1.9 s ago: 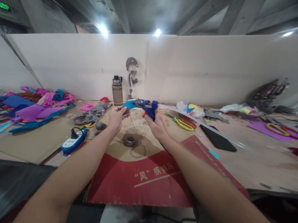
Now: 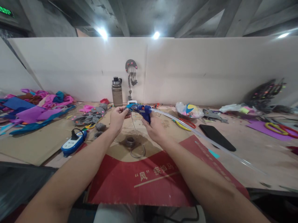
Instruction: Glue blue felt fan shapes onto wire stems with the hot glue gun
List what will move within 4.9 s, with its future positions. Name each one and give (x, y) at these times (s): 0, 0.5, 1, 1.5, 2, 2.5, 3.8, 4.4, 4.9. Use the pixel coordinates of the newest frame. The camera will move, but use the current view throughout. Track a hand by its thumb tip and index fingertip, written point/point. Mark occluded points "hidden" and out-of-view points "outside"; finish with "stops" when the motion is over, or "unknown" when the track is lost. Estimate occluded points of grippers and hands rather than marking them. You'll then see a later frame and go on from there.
blue hot glue gun: (144, 111) (144, 112) (144, 117) (144, 122) (146, 124) stops
blue felt crescent: (130, 107) (130, 105) (130, 103) (138, 108) (140, 109) (142, 109) (146, 110) (142, 110) (134, 107)
gray twine strand: (134, 126) (133, 126) (133, 125) (136, 124) (145, 134) (146, 134) (144, 135) stops
left hand: (130, 109)/(127, 109) (128, 107)/(126, 108) (124, 106)/(122, 107) (133, 109)/(130, 109) (134, 110)/(132, 110) (135, 110)/(134, 111) (142, 114)/(138, 115) (144, 117)/(142, 116) (141, 114)/(139, 114)

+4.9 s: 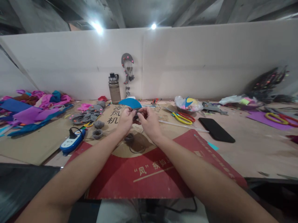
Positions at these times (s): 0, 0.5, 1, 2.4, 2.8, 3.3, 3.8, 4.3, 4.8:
blue felt crescent: (131, 103) (132, 104) (133, 103) (134, 104) (134, 103) (135, 104) (138, 107) (142, 107) (142, 107)
gray twine strand: (142, 131) (142, 132) (145, 132) (147, 126) (147, 127) (147, 129) hidden hidden hidden
left hand: (138, 110)/(136, 110) (137, 111)/(137, 113) (138, 110)/(136, 111) (136, 110)/(134, 111) (136, 110)/(134, 110) (135, 109)/(135, 111) (143, 116)/(139, 112) (139, 111)/(137, 111) (137, 110)/(136, 110)
right hand: (140, 113)/(140, 112) (141, 113)/(142, 113) (143, 113)/(143, 113) (146, 109)/(147, 111) (146, 110)/(144, 110) (143, 111)/(143, 112) (142, 113)/(141, 113) (142, 111)/(141, 111) (144, 111)/(143, 113)

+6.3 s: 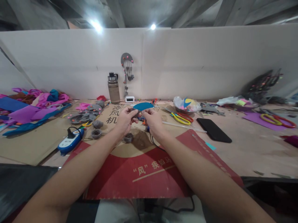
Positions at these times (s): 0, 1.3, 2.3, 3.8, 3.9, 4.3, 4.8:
blue hot glue gun: (144, 122) (144, 122) (144, 122) (145, 105) stops
blue felt crescent: (142, 107) (144, 104) (128, 96) stops
gray twine strand: hidden hidden (134, 116) (127, 119) stops
left hand: (139, 111)/(136, 110) (139, 109)/(139, 110) (123, 102)/(122, 103) (123, 102)/(123, 104) stops

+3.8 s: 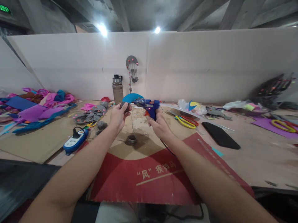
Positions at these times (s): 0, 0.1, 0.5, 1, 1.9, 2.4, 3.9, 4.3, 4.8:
blue felt crescent: (132, 98) (132, 98) (132, 98) (132, 98) (132, 98) (130, 96) (148, 105) (143, 106) (140, 106)
gray twine strand: (132, 121) (132, 121) (132, 121) (132, 121) (132, 122) (132, 120) (150, 130) (153, 132) (153, 133)
left hand: (128, 103)/(128, 105) (128, 103)/(128, 105) (129, 103)/(128, 105) (129, 103)/(129, 106) (129, 103)/(128, 106) (127, 101)/(126, 104) (141, 109)/(142, 112) (145, 112)/(145, 114) (147, 115)/(144, 116)

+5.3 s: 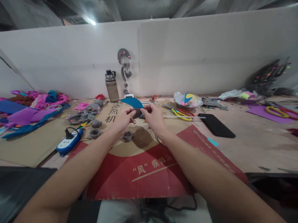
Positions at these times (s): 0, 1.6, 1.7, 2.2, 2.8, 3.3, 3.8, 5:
blue hot glue gun: hidden hidden (148, 116) (152, 95) (141, 102) stops
blue felt crescent: (133, 103) (111, 92) (112, 93) (117, 98) (119, 97) (121, 97) (120, 96) (119, 96)
gray twine strand: (148, 129) (123, 120) stops
left hand: (139, 111)/(137, 111) (115, 97)/(114, 99) (116, 97)/(115, 99) (121, 103)/(120, 105) (124, 103)/(122, 106) (126, 104)/(125, 106) (124, 103)/(123, 105) (123, 102)/(123, 103)

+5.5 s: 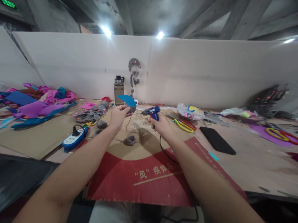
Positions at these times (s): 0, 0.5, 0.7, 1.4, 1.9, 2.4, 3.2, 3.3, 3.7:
blue hot glue gun: (156, 117) (161, 123) (161, 123) hidden hidden hidden hidden hidden hidden
blue felt crescent: (128, 101) (139, 104) (139, 104) (139, 105) (139, 105) (140, 107) (145, 108) (146, 108) (149, 109)
gray twine strand: (127, 126) (135, 120) (139, 129) (151, 130) (152, 131) (149, 131) (147, 131) stops
left hand: (131, 107)/(130, 108) (136, 111)/(137, 110) (137, 111)/(138, 110) (140, 111)/(139, 112) (141, 111)/(139, 112) (141, 113)/(139, 113) (145, 116)/(142, 114) (143, 116)/(141, 114) (143, 114)/(141, 113)

